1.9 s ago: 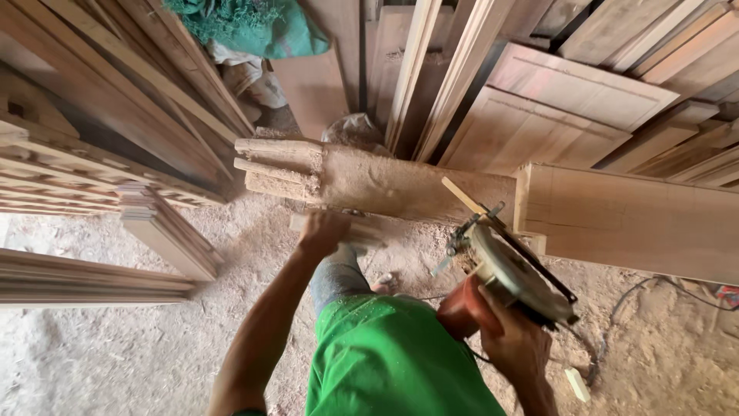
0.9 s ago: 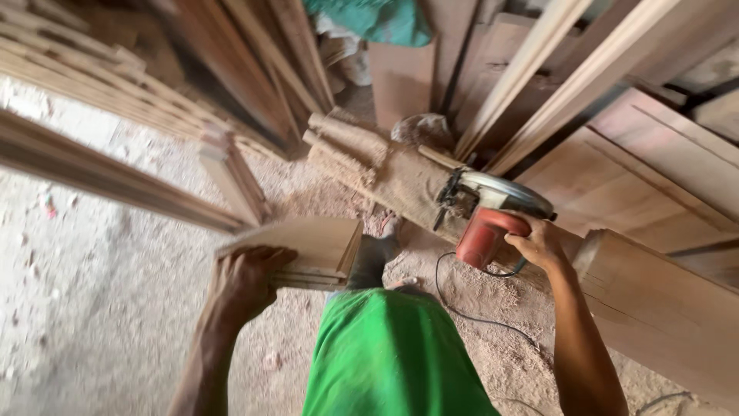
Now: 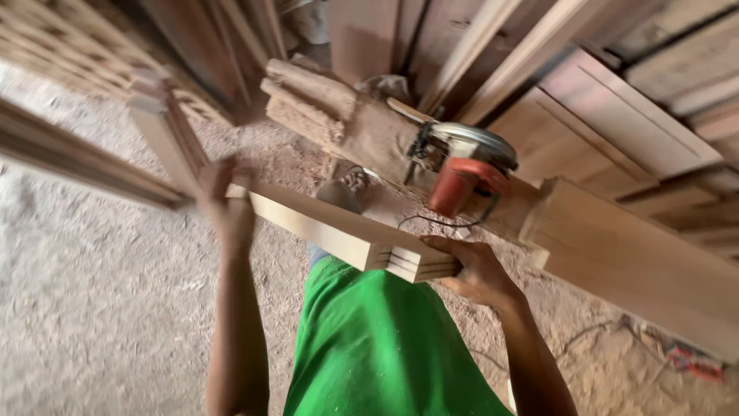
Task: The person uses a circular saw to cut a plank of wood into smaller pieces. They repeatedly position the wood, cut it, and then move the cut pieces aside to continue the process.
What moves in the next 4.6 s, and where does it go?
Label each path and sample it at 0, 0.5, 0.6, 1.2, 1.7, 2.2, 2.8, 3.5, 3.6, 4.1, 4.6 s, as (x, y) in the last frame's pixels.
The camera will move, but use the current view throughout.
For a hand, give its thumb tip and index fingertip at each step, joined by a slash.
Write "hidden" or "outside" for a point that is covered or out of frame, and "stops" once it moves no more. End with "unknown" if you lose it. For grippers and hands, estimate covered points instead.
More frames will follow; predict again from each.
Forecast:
circular saw with red handle: (464, 164) (464, 164) (464, 164) (464, 164) (464, 164) (464, 164) (464, 164) (464, 164) (463, 163) (462, 160) (453, 224)
wooden plank with slotted, notched ends: (335, 233) (333, 228) (335, 229) (332, 216) (324, 215) (389, 207) (353, 181) (356, 169) (355, 169) (355, 160) (355, 160)
left hand: (245, 168)/(248, 158) (282, 199)/(309, 205) (287, 201)/(322, 211) (309, 187)/(338, 187) (300, 184)/(325, 176) (320, 157)/(336, 151) (313, 147)/(320, 152) (317, 126)/(325, 133) (314, 124)/(325, 129) (356, 171)/(356, 172) (397, 199)/(376, 185)
right hand: (435, 276)/(428, 239) (436, 301)/(438, 268) (435, 304)/(439, 270) (433, 296)/(438, 263) (471, 274)/(482, 256) (417, 245)/(421, 229) (376, 204)/(383, 187) (486, 188)/(510, 160) (479, 188)/(494, 162) (457, 173)/(458, 142) (461, 244)/(460, 226)

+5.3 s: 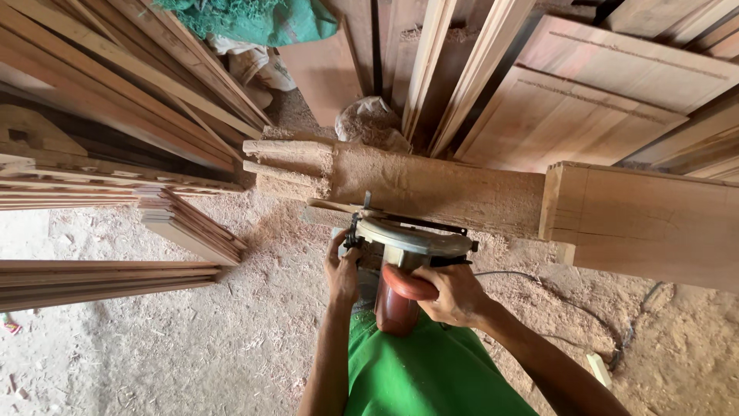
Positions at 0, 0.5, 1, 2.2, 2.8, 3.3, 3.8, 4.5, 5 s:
circular saw with red handle: (409, 257) (415, 259) (464, 276) (468, 278) (467, 277) (465, 277) (466, 275) (467, 268) (472, 276)
left hand: (357, 252)/(353, 230) (362, 255)/(352, 236) (412, 269)/(406, 257) (403, 272)/(406, 273) (403, 268)/(406, 275) (401, 268)/(404, 277) (401, 266)/(402, 278) (404, 259)/(409, 266) (424, 246)/(406, 269)
right hand: (418, 292)/(414, 279) (412, 292)/(402, 272) (455, 316)/(454, 287) (459, 320)/(457, 287) (460, 319)/(458, 289) (459, 319)/(456, 288) (458, 317)/(455, 285) (467, 316)/(461, 285) (459, 322)/(459, 294)

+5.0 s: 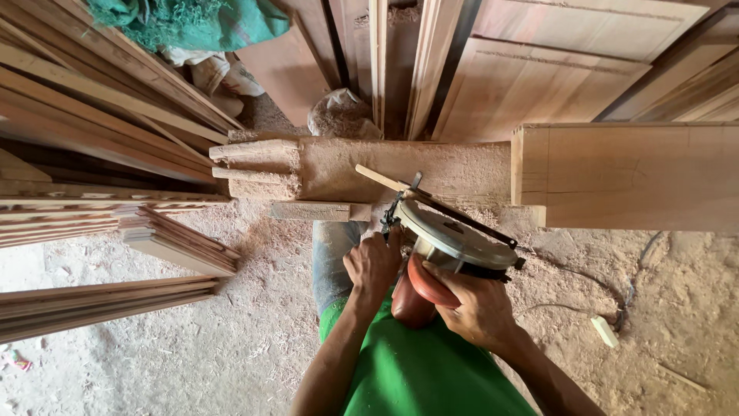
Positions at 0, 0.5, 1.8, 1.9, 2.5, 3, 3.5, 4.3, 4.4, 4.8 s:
circular saw with red handle: (445, 248) (436, 255) (375, 259) (374, 259) (372, 256) (366, 256) (355, 254) (324, 251) (317, 251) (296, 250)
left hand: (397, 227)/(384, 252) (382, 246)/(380, 241) (325, 258)/(314, 240) (324, 257)/(314, 240) (323, 258)/(314, 240) (317, 255)/(312, 240) (305, 254)/(304, 240) (275, 250)/(275, 241) (268, 250)/(269, 241) (249, 247)/(252, 235)
right hand: (432, 294)/(428, 267) (430, 302)/(422, 268) (390, 306)/(376, 283) (389, 306)/(375, 282) (391, 301)/(377, 281) (385, 302)/(373, 283) (366, 299)/(356, 278) (318, 292)/(317, 274) (308, 292)/(311, 274) (296, 291)/(292, 274)

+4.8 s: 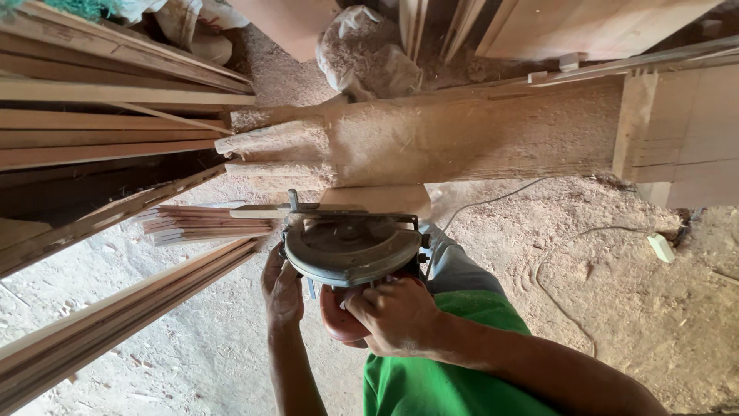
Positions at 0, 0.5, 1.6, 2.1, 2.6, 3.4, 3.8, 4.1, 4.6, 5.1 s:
circular saw with red handle: (350, 259) (337, 255) (483, 265) (460, 242) (433, 244) (400, 242) (360, 244) (350, 245) (303, 247) (460, 257)
left hand: (294, 256)/(291, 236) (281, 254)/(279, 235) (406, 245)/(382, 220) (396, 246)/(384, 220) (375, 254)/(365, 229) (343, 253)/(330, 233) (306, 254)/(295, 234) (297, 253)/(286, 233) (250, 257)/(241, 233) (321, 233)/(324, 216)
right hand: (366, 322)/(358, 304) (335, 338)/(341, 304) (485, 316)/(476, 295) (485, 300)/(475, 284) (464, 307)/(451, 293) (431, 292)/(427, 288) (387, 295)/(379, 287) (376, 298)/(366, 289) (320, 301)/(294, 281) (443, 301)/(436, 286)

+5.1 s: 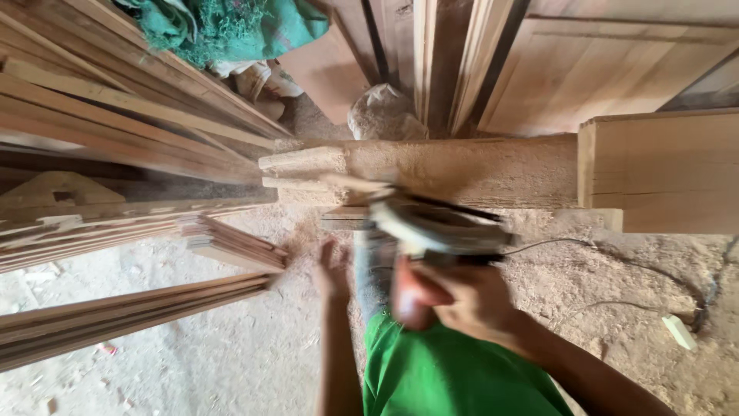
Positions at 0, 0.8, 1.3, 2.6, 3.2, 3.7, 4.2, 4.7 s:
circular saw with red handle: (433, 245) (581, 314) (594, 328) (523, 273) (469, 239) (456, 241) (420, 246) (390, 247)
wooden plank with slotted, notched ends: (351, 218) (411, 250) (438, 251) (371, 215) stops
left hand: (327, 240)/(332, 231) (424, 266)/(402, 243) (420, 256)/(433, 238) (374, 230)/(363, 209) (415, 242)/(398, 221) (402, 246)/(396, 226) (373, 249)/(368, 230) (345, 253)/(340, 237)
right hand: (418, 284)/(411, 265) (550, 349)/(551, 322) (560, 364)/(561, 332) (520, 316)/(515, 286) (496, 276)/(488, 260) (478, 279)/(473, 269) (424, 282)/(422, 278) (392, 285)/(389, 278)

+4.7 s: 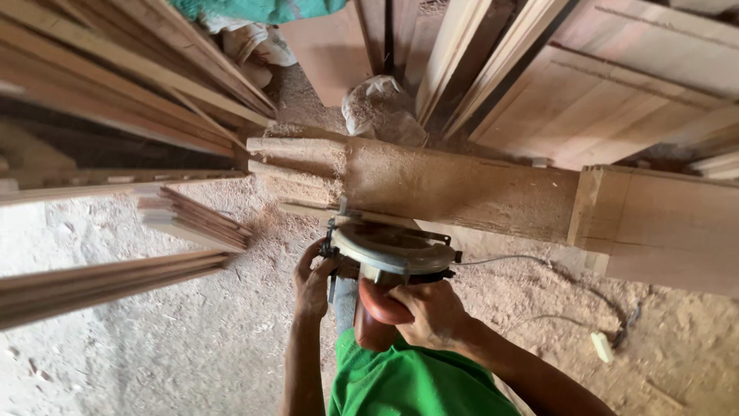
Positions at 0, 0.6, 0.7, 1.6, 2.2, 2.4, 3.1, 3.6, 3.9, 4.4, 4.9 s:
circular saw with red handle: (388, 263) (351, 257) (336, 256) (511, 300) (461, 279) (450, 277) (430, 277) (413, 271) (394, 268) (366, 263) (362, 264)
left hand: (334, 260)/(329, 241) (295, 257)/(290, 240) (278, 256)/(275, 239) (376, 281)/(372, 266) (401, 272)/(387, 249) (394, 273)/(384, 251) (372, 278)/(367, 256) (356, 272)/(352, 251) (339, 269)/(335, 247) (314, 262)/(308, 242) (310, 261)/(306, 241)
right hand: (392, 310)/(390, 302) (342, 301)/(334, 285) (324, 301)/(323, 288) (503, 329)/(501, 310) (473, 329)/(462, 301) (471, 329)/(466, 313) (462, 333)/(456, 317) (439, 326)/(433, 307) (420, 321)/(412, 302) (385, 316)/(380, 303) (379, 316)/(373, 300)

